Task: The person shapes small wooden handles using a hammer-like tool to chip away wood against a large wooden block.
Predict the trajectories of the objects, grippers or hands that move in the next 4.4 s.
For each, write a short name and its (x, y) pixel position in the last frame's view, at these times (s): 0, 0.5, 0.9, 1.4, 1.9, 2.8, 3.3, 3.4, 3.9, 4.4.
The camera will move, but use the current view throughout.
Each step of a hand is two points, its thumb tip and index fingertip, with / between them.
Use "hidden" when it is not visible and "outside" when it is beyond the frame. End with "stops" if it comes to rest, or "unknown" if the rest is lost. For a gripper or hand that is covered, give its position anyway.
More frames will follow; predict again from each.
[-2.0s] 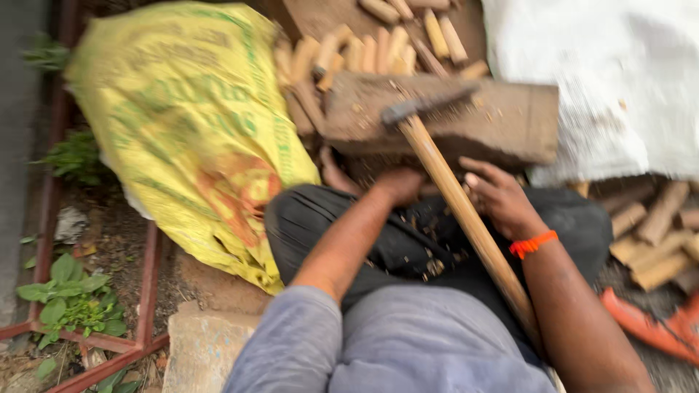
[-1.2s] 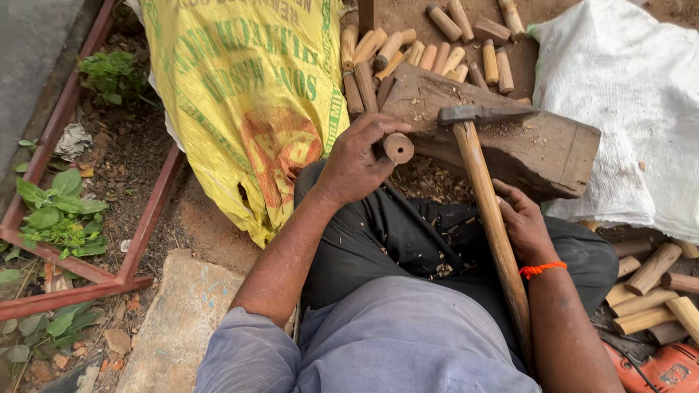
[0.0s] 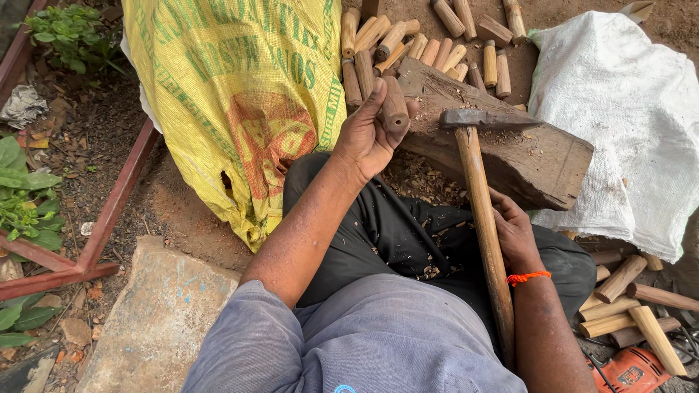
adze with metal head and long wooden handle: (482, 210) (482, 210) (486, 213) (473, 179) (551, 171) (405, 137) (406, 145) (403, 134) (423, 122) (441, 119)
dark brown cylindrical wooden handle with drilled hole: (393, 106) (395, 102) (393, 120) (385, 87) (393, 87) (394, 86) (399, 87) (395, 82) (391, 90) (390, 87)
left hand: (377, 83)/(397, 86) (386, 81)/(407, 80) (399, 117)/(399, 104) (381, 42)/(379, 45) (395, 39)/(395, 33) (398, 42)/(394, 23) (403, 44)/(402, 30) (398, 41)/(398, 28) (392, 36)/(395, 30) (391, 37)/(393, 33)
right hand: (487, 205)/(482, 191) (487, 207)/(484, 191) (487, 206)/(486, 185) (471, 214)/(506, 146) (534, 196)/(606, 109) (464, 184)/(487, 112) (444, 192)/(445, 129) (445, 186)/(451, 119) (452, 193)/(451, 143) (480, 192)/(514, 123)

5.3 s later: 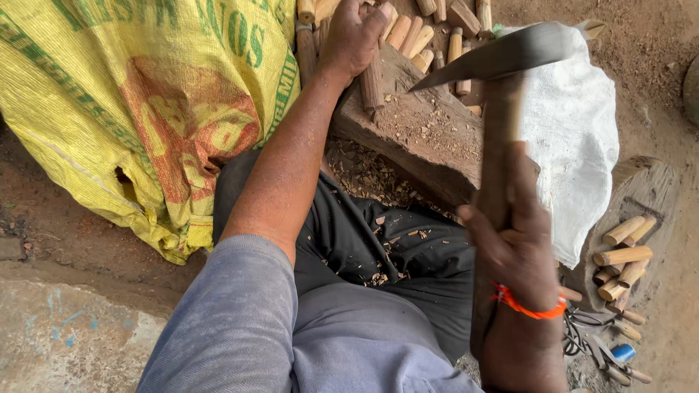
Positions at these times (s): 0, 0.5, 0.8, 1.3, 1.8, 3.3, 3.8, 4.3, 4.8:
adze with metal head and long wooden handle: (497, 164) (457, 179) (504, 161) (479, 167) (457, 183) (543, 171) (528, 181) (497, 178) (532, 175)
dark brown cylindrical wooden handle with drilled hole: (370, 68) (372, 72) (375, 75) (375, 68) (375, 70) (381, 78) stops
left hand: (386, 14)/outside (392, 11)/(392, 8) (403, 16)/(393, 7) (401, 15)/(387, 7) (390, 11)/(386, 15) (398, 21)/(391, 22) (394, 26)/(405, 11) (402, 26)/(406, 16) (408, 19)/(413, 8)
right hand: (468, 213)/(523, 146) (438, 211)/(468, 152) (473, 216)/(531, 151) (454, 211)/(494, 147) (439, 215)/(469, 156) (491, 227)/(561, 171) (490, 229)/(550, 169) (468, 221)/(523, 160) (486, 223)/(556, 158)

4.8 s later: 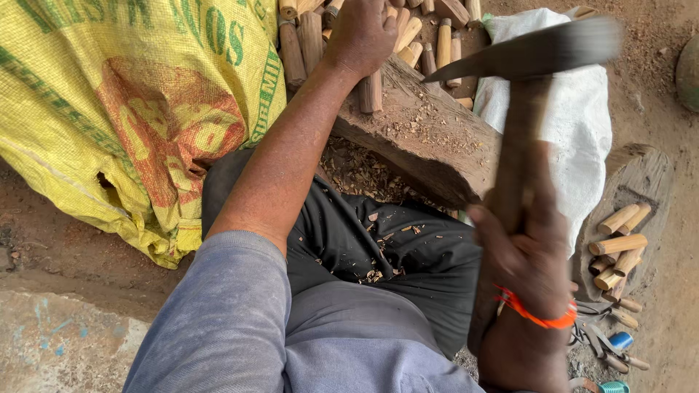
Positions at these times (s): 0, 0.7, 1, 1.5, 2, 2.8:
adze with metal head and long wooden handle: (518, 164) (449, 190) (451, 187) (603, 187) (610, 186) (419, 164)
dark brown cylindrical wooden handle with drilled hole: (370, 70) (405, 70) (366, 78) (363, 78) (367, 77) (351, 62)
left hand: (391, 11)/outside (426, 67)/(421, 29) (384, 28)/(372, 24) (363, 30)/(362, 16) (366, 34)/(369, 25) (353, 18)/(353, 13)
right hand: (474, 214)/(541, 145) (432, 212)/(456, 157) (431, 208)/(465, 154) (506, 241)/(631, 199) (508, 237)/(629, 200) (402, 190)/(423, 130)

